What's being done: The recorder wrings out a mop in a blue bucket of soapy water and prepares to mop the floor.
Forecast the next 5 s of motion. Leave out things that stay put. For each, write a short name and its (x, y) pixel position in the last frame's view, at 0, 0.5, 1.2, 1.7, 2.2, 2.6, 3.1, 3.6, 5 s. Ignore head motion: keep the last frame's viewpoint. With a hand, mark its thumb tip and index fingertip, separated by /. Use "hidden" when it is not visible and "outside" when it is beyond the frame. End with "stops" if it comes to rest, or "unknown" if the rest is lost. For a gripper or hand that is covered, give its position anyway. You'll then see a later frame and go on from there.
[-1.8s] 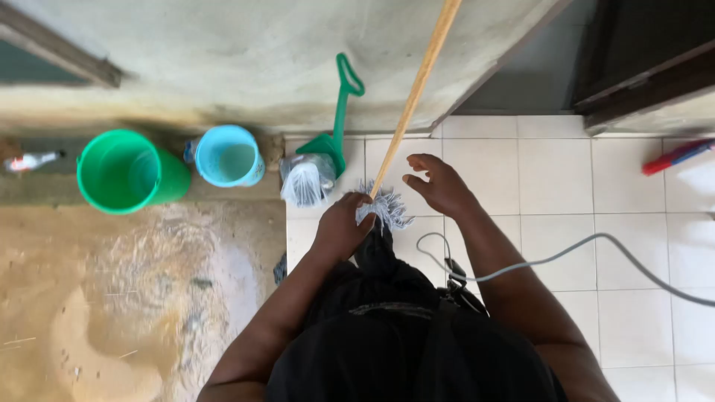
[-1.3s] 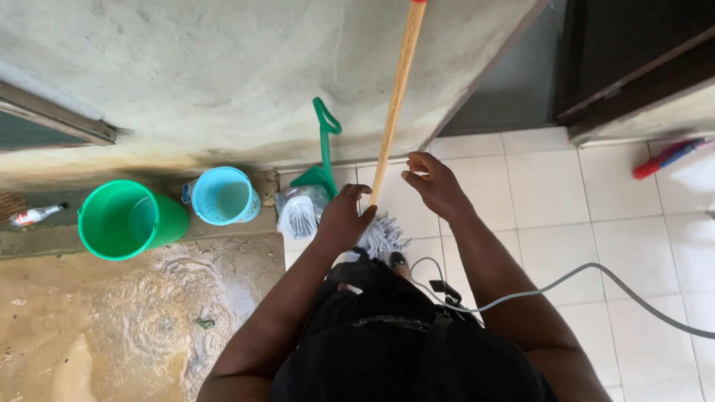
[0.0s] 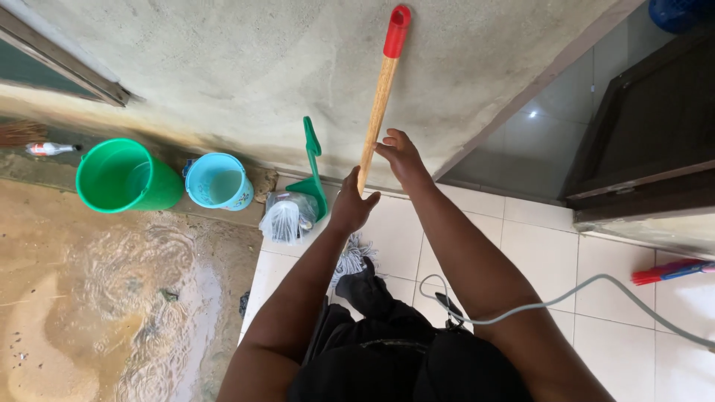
string mop with wooden handle: (364, 173) (342, 183) (244, 250) (141, 287) (51, 294) (26, 283) (9, 264) outside outside
left hand: (379, 195)/(355, 165) (357, 201)/(332, 173) (276, 260)/(270, 250) (199, 279)/(197, 271) (125, 280)/(125, 273) (102, 267)/(97, 257) (92, 251)/(82, 241) (42, 228)/(33, 218) outside
right hand: (376, 143)/(387, 132) (336, 184)/(334, 177) (179, 270)/(196, 270) (8, 314)/(49, 312) outside outside outside outside outside

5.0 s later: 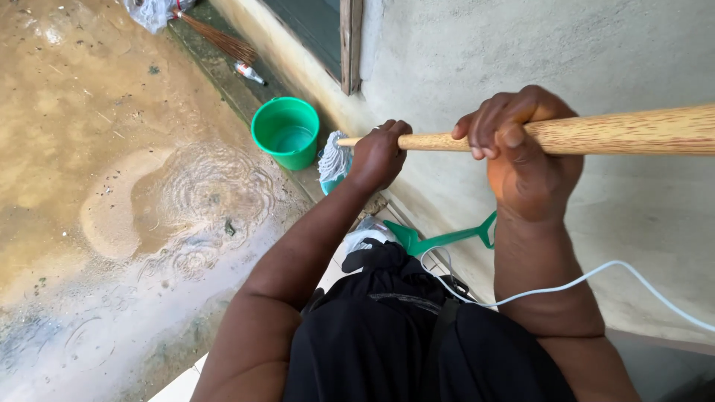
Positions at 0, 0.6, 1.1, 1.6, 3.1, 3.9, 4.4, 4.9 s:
string mop with wooden handle: (419, 142) (431, 156) (401, 171) (383, 172) (397, 126) (392, 135) (399, 132) (406, 127)
left hand: (403, 146)/(408, 136) (413, 159)/(418, 149) (387, 177)/(386, 165) (380, 176)/(373, 160) (350, 160)/(346, 145) (306, 177)/(300, 173) (334, 170)/(328, 165) (348, 151)/(343, 146)
right hand: (512, 129)/(503, 148) (493, 134)/(493, 155) (408, 152)/(414, 161) (376, 155)/(383, 161) (385, 83)/(385, 87) (388, 106)/(389, 109) (395, 102)/(394, 105) (399, 95)/(398, 96)

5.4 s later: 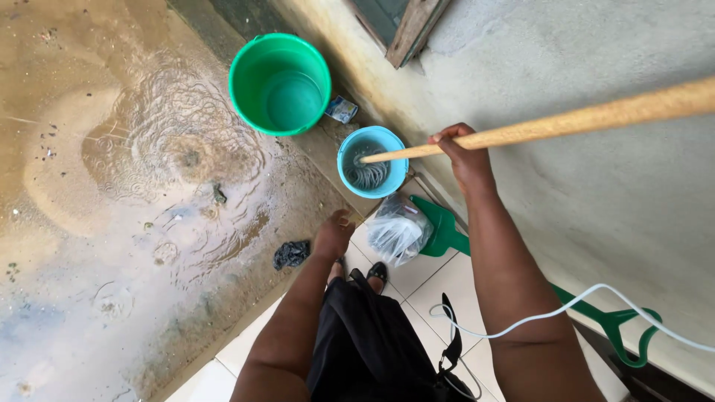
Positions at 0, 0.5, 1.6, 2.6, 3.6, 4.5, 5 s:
string mop with wooden handle: (441, 147) (419, 109) (382, 131) stops
blue and white detergent sachet: (341, 109) (341, 109) (341, 109) (341, 109) (330, 128) (332, 125) (337, 111)
left hand: (353, 224)/(345, 211) (356, 216)/(350, 204) (310, 176)/(302, 165) (347, 136)/(339, 131) (345, 138)/(339, 133) (345, 136)/(330, 128) (342, 132)/(334, 116)
right hand: (435, 137)/(439, 138) (413, 105)/(423, 98) (324, 195)/(325, 192) (334, 192)/(337, 172) (340, 190)/(337, 175) stops

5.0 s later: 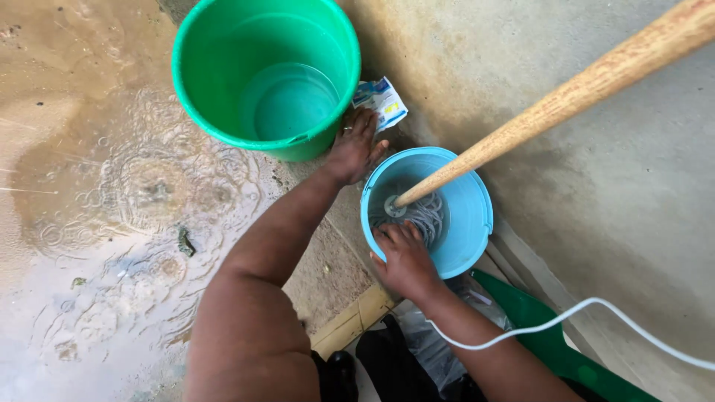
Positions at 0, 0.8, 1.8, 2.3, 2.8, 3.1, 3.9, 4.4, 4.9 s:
string mop with wooden handle: (486, 150) (486, 150) (426, 193) (438, 192) (448, 193) (443, 190) (447, 178) (432, 171) (430, 171)
blue and white detergent sachet: (380, 104) (376, 194) (448, 247) (442, 252) (432, 255) (435, 244) (425, 254) (426, 245) (418, 242)
left hand: (386, 143)/(373, 112) (377, 277)/(367, 217) (399, 275)/(384, 244) (396, 256)/(382, 229) (401, 256)/(390, 224) (401, 252)/(388, 222) (402, 256)/(391, 221) (399, 262)/(376, 211) (394, 248)/(382, 212)
right hand: (372, 255)/(373, 230) (381, 214)/(372, 201) (457, 245)/(466, 229) (453, 240)/(456, 238) (452, 234)/(453, 231) (445, 238)/(446, 240) (436, 244)/(439, 248) (432, 231)/(446, 237) (429, 234)/(435, 242)

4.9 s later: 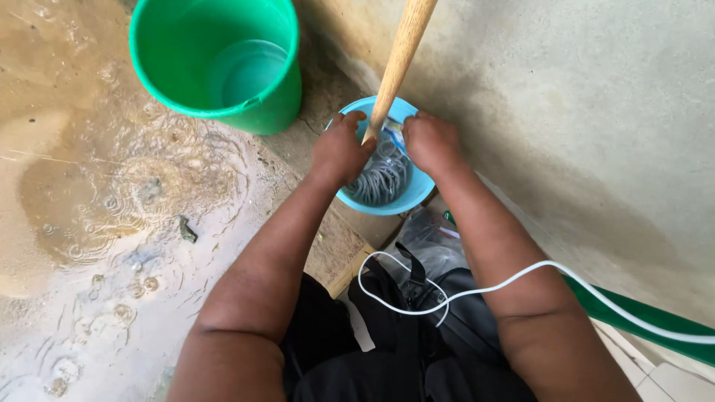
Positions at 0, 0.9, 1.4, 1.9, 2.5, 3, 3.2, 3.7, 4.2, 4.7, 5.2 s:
string mop with wooden handle: (394, 71) (413, 86) (403, 75) (395, 81) (391, 80) (376, 76) (376, 76) (376, 76) (376, 76) (376, 76) (463, 38)
blue and white detergent sachet: (394, 136) (425, 91) (405, 131) (418, 153) (430, 150) (354, 140) (330, 138) (312, 152) (336, 152) (341, 158) (331, 178)
left hand: (374, 141)/(360, 115) (376, 142)/(364, 138) (377, 150)/(364, 141) (375, 147)/(361, 137) (364, 124)/(350, 109) (299, 176)/(289, 190) (293, 154)/(299, 166) (268, 166)/(269, 168) (303, 162)/(301, 158) (321, 142)/(314, 138) (437, 140)/(433, 72)
right hand: (404, 130)/(410, 137) (447, 97)/(436, 102) (411, 132)/(419, 133) (418, 143)/(425, 143) (456, 132)/(449, 135) (365, 148)/(353, 143) (333, 152)/(327, 143) (333, 169)/(330, 169) (367, 164)/(362, 165) (400, 140)/(398, 137) (456, 48)/(475, 2)

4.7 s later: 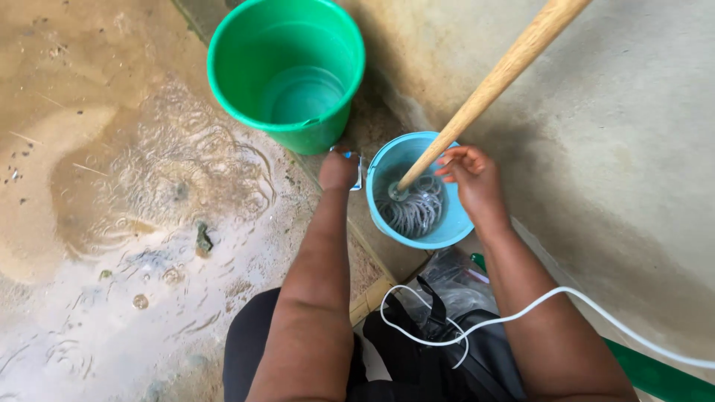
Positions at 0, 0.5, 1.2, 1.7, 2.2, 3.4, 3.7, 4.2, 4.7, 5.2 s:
string mop with wooden handle: (480, 100) (547, 88) (621, 219) (567, 199) (608, 220) outside outside outside outside outside
light blue plastic bucket: (422, 190) (422, 190) (422, 190) (422, 190) (444, 216) (390, 332) (397, 389) outside outside outside
blue and white detergent sachet: (354, 170) (343, 188) stops
left hand: (354, 155)/(347, 149) (498, 168)/(495, 107) (546, 222)/(537, 205) (543, 205)/(533, 195) (594, 232)/(578, 213) outside outside outside outside outside
right hand: (445, 162)/(441, 158) (547, 95)/(564, 59) (701, 200)/(681, 167) (471, 261)/(470, 259) (466, 235)/(454, 221) (417, 375)/(418, 372) outside outside outside outside

